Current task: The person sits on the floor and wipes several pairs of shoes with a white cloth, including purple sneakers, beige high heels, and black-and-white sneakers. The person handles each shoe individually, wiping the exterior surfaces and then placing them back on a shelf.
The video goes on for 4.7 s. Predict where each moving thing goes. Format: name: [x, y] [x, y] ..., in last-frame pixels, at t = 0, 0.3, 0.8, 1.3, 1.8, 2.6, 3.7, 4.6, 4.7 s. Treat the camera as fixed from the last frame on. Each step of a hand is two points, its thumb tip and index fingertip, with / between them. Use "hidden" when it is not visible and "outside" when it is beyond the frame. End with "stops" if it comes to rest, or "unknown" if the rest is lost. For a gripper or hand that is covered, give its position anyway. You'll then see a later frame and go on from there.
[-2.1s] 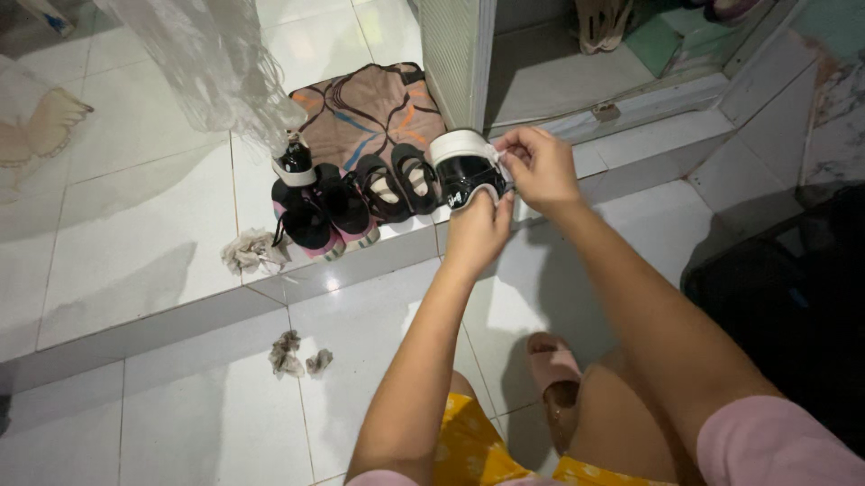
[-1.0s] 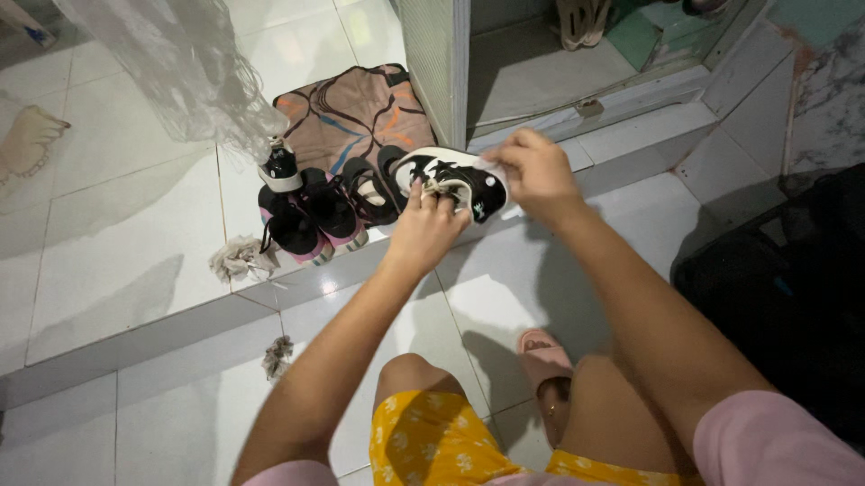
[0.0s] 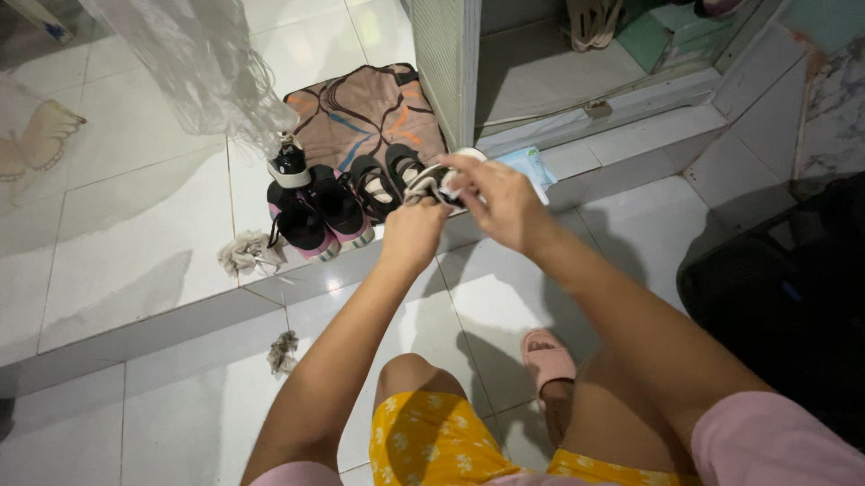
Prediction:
black-and-white star sneaker: [441, 182] [444, 169] [460, 179] [451, 169] [474, 187] [484, 232] [473, 189] [441, 150] [453, 157]
small white wipe cloth: [453, 180] [475, 144] [478, 151] [477, 168] [490, 149] [467, 179] [491, 145] [490, 184] [494, 149]
left hand: [434, 219]/[445, 214] [429, 217]/[447, 193] [467, 213]/[468, 202] [466, 200]/[458, 199] [483, 227]/[483, 219] [457, 266]/[458, 256] [437, 225]/[446, 209] [436, 193]/[434, 189] [448, 188]/[442, 188]
right hand: [465, 197]/[445, 162] [483, 159]/[486, 116] [484, 162]/[483, 124] [487, 178]/[488, 145] [489, 158]/[503, 133] [478, 187]/[476, 161] [499, 153]/[502, 118] [497, 185]/[493, 160] [495, 146]/[502, 120]

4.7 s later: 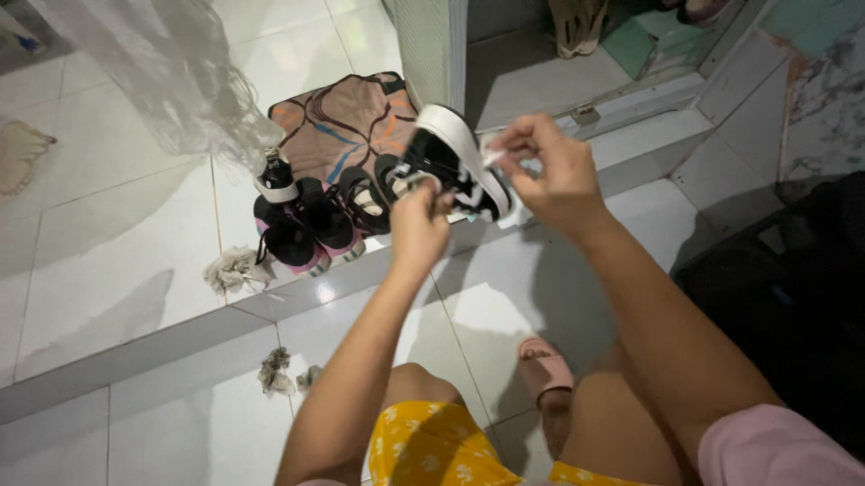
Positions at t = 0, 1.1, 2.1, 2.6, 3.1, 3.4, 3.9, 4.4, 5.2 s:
black-and-white star sneaker: [451, 165] [456, 183] [448, 185] [452, 173] [445, 179] [449, 182] [453, 187] [439, 174] [493, 218]
small white wipe cloth: [495, 158] [504, 168] [496, 174] [480, 176] [463, 180] [511, 145] [533, 169] [476, 185] [471, 152]
left hand: [447, 196]/[441, 196] [460, 206]/[456, 213] [398, 230]/[457, 204] [385, 221]/[446, 180] [388, 222]/[451, 178] [386, 237]/[443, 192] [384, 219]/[442, 190] [494, 233]/[477, 217] [477, 271]/[478, 254]
right hand: [496, 155]/[503, 129] [517, 180]/[501, 159] [498, 176]/[488, 168] [493, 179]/[477, 174] [485, 182]/[468, 176] [518, 156]/[504, 143] [537, 161]/[527, 158] [493, 201]/[478, 191] [481, 166]/[469, 162]

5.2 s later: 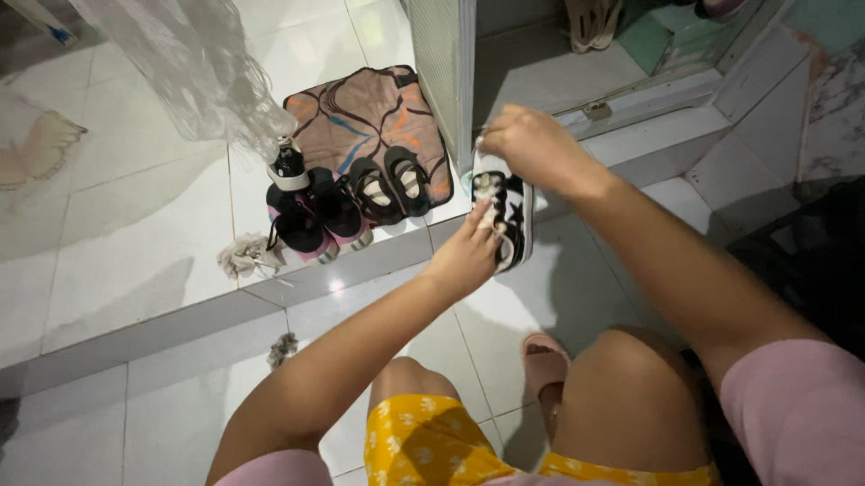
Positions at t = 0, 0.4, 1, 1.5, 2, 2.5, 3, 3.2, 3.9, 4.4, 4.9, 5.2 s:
black-and-white star sneaker: [503, 212] [469, 186] [506, 176] [536, 164] [538, 108] [539, 98] stops
black-and-white star sneaker: [288, 163] [288, 163] [288, 163] [288, 163] [288, 163] [288, 163] [268, 146] [269, 136] [451, 121] [504, 142] [487, 137] [476, 135]
small white wipe cloth: [482, 144] [547, 193] [531, 200] [557, 162] [559, 114] [483, 112] [319, 158] [321, 158] [477, 141] [518, 167] [521, 160] [523, 156]
left hand: [485, 265]/[487, 248] [481, 239]/[478, 220] [504, 239]/[506, 220] [528, 216]/[518, 190] [543, 155]/[538, 115] [450, 144]/[453, 132] [295, 159]/[287, 140] [287, 152]/[286, 146] [461, 199]/[457, 165] [492, 175]/[490, 165] [493, 164]/[488, 144] [484, 160]/[485, 152]
right hand: [492, 159]/[480, 155] [543, 176]/[535, 186] [530, 211]/[536, 186] [555, 177]/[568, 173] [554, 121]/[553, 128] [485, 116]/[483, 105] [316, 166]/[303, 155] [319, 166]/[310, 155] [469, 148]/[483, 104] [508, 168]/[533, 134] [503, 175]/[520, 131] [494, 175]/[509, 130]

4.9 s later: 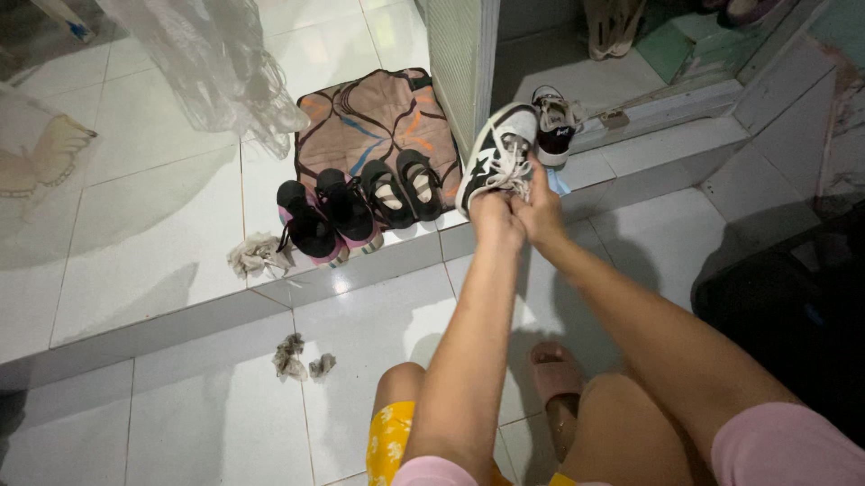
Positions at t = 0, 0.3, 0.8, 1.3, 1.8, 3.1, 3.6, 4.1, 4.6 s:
black-and-white star sneaker: [497, 159] [486, 158] [489, 167] [491, 190] [492, 194] [483, 189] [477, 192] [473, 191] [475, 185]
small white wipe cloth: [531, 183] [534, 179] [538, 172] [539, 151] [534, 132] [531, 135] [520, 136] [507, 147] [505, 167]
left hand: [502, 185]/[498, 165] [493, 182]/[495, 174] [505, 201]/[494, 195] [526, 253]/[512, 204] [538, 260]/[518, 219] [524, 263]/[507, 212] [505, 262]/[493, 211] [474, 256]/[466, 227] [436, 242]/[452, 220]
right hand: [512, 197]/[531, 152] [503, 197]/[520, 153] [530, 185]/[538, 141] [555, 156]/[531, 138] [552, 159]/[519, 131] [540, 143]/[524, 143] [539, 153]/[519, 144] [527, 152]/[504, 144] [522, 178]/[503, 166]

